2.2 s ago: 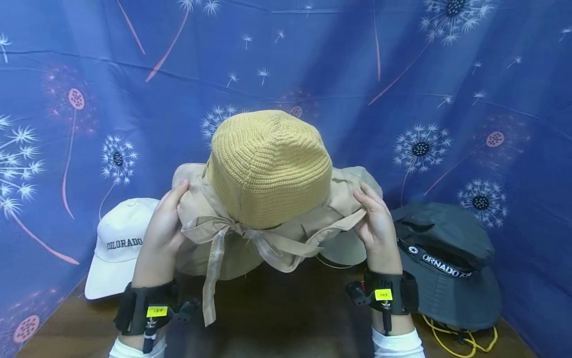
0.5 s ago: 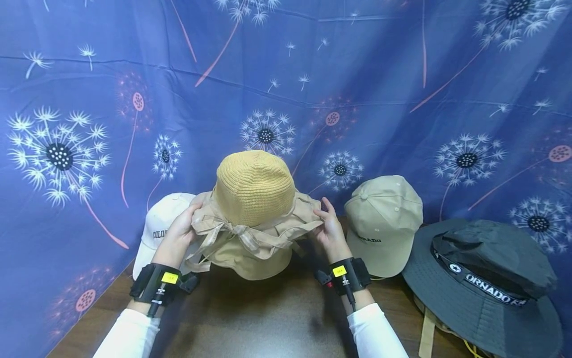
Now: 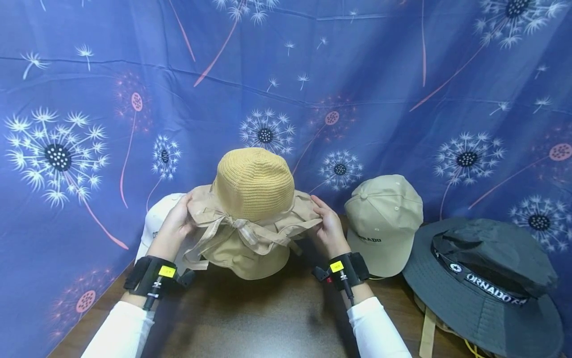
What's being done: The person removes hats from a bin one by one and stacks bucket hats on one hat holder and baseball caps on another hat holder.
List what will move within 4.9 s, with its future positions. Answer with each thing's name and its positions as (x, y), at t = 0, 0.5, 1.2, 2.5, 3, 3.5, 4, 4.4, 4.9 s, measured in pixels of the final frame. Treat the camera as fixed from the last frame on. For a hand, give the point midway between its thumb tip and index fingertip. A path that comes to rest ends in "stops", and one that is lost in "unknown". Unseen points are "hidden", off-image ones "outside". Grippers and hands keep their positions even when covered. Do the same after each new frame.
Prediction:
straw sun hat with beige brim and bow: (255, 196) (255, 209) (257, 212) (272, 210) stops
left hand: (202, 195) (205, 217) unknown
right hand: (316, 203) (308, 225) (307, 226) (330, 215) (333, 215) (338, 219) (353, 221) (395, 212) (490, 208)

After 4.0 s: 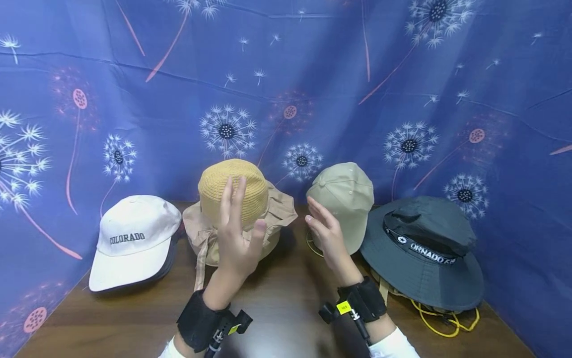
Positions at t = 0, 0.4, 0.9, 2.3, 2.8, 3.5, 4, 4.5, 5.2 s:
dark gray Tornado bucket hat: (425, 247) (425, 247) (425, 247) (425, 247) (425, 247) (425, 247) (425, 240) (429, 237) (435, 230)
left hand: (255, 197) (319, 188) (376, 216) (375, 247) (373, 252) (374, 252) (376, 255) (378, 255) (384, 246)
right hand: (313, 207) (348, 195) (422, 185) (513, 247) (512, 268) (499, 277) (495, 281) (494, 279) (513, 271)

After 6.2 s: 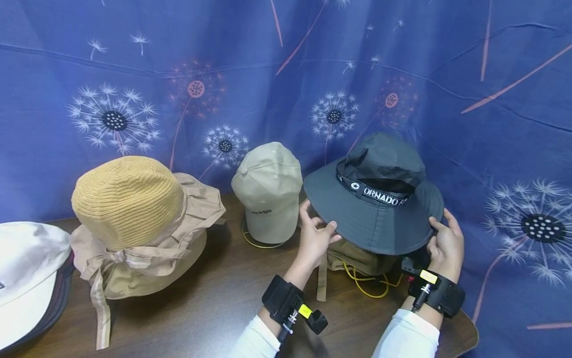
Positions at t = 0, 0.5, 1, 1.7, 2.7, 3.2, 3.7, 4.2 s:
dark gray Tornado bucket hat: (377, 192) (389, 175) (396, 157) (366, 133) (321, 143) (331, 152) (323, 140) (280, 146)
left hand: (329, 211) (330, 197) (318, 183) (256, 169) (232, 172) (238, 174) (218, 166) (162, 162)
right hand: (445, 211) (462, 195) (480, 179) (466, 163) (402, 169) unknown

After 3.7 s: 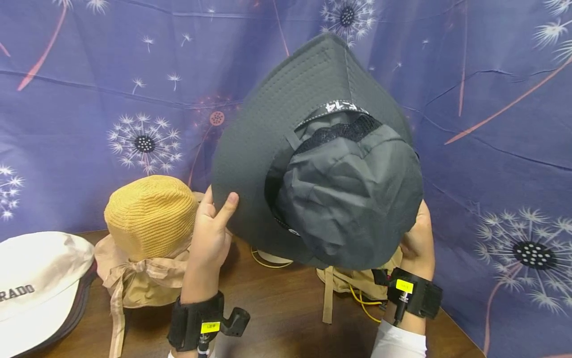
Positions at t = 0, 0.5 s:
dark gray Tornado bucket hat: (329, 164) (292, 167)
left hand: (237, 184) (191, 178)

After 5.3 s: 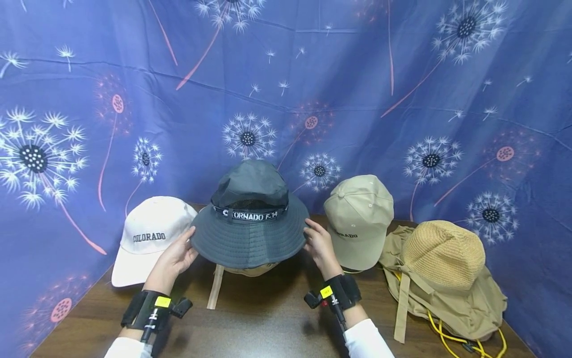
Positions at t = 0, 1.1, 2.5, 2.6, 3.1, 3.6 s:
left hand: (199, 226) (146, 232) (109, 253) (111, 253) (114, 259) (120, 263)
right hand: (311, 225) (306, 208) (180, 252) stops

